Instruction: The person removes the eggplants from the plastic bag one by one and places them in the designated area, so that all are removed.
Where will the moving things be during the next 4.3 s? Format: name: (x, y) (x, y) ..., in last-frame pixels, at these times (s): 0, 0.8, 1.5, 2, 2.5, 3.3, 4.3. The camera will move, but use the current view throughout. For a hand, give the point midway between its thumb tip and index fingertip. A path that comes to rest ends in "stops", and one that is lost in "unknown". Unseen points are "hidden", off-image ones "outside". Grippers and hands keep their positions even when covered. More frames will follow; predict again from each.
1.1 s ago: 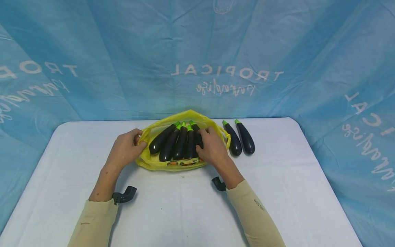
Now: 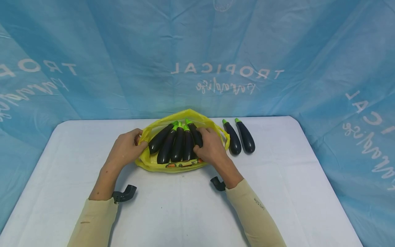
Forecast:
dark purple eggplant with green stem: (196, 134) (198, 131) (205, 126) (211, 123) (221, 119) (231, 117) (231, 115)
right hand: (192, 138) (196, 135) (203, 129) (209, 127) (220, 123) (228, 121) (230, 120)

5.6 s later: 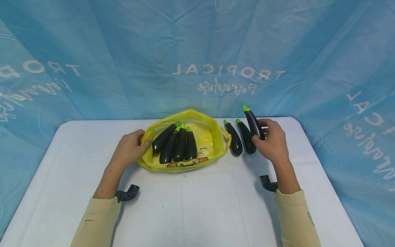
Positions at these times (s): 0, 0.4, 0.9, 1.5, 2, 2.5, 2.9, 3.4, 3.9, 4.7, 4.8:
dark purple eggplant with green stem: (254, 124) (261, 127) (260, 130) (259, 135) (257, 135) (256, 135) (250, 134) stops
right hand: (252, 129) (258, 130) (258, 133) (257, 135) (256, 136) (256, 136) (257, 135) (257, 132) (250, 132) (234, 137) (231, 138)

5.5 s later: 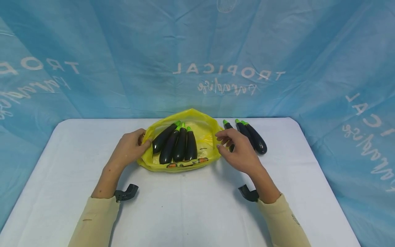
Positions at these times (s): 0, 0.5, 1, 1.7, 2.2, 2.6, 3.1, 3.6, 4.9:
dark purple eggplant with green stem: (191, 144) (191, 144) (191, 144) (191, 144) (192, 144) (191, 142) (192, 139) (194, 136) (221, 126)
right hand: (212, 141) (196, 140) (188, 141) (187, 145) (188, 146) (188, 146) (189, 144) (192, 140) (218, 129)

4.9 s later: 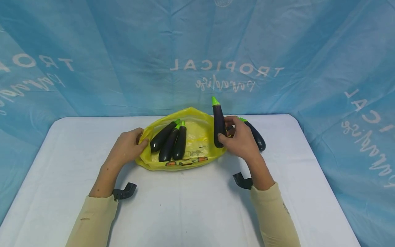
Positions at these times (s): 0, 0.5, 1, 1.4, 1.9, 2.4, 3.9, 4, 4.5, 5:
dark purple eggplant with green stem: (219, 123) (231, 120) (239, 121) (245, 123) (251, 124) (257, 124) (266, 129) (266, 129) (265, 132) (264, 133)
right hand: (217, 127) (229, 123) (237, 124) (243, 125) (249, 127) (257, 128) (265, 131) (265, 131) (265, 134) (264, 135)

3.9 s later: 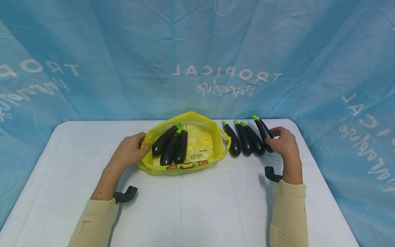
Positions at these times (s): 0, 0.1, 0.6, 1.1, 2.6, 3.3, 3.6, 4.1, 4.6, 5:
right hand: (265, 135) (265, 135) (265, 138) (264, 139) (265, 133) (258, 129) (253, 129) (245, 129) (236, 129) (229, 131)

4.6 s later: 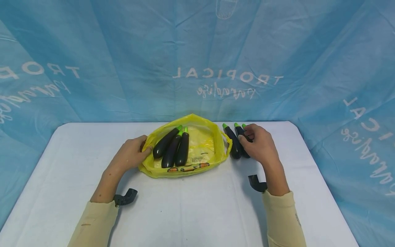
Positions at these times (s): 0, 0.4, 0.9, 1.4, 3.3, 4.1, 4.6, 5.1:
right hand: (237, 132) (230, 133) (222, 137) (216, 139) (197, 145) (189, 150) (186, 150) (183, 152)

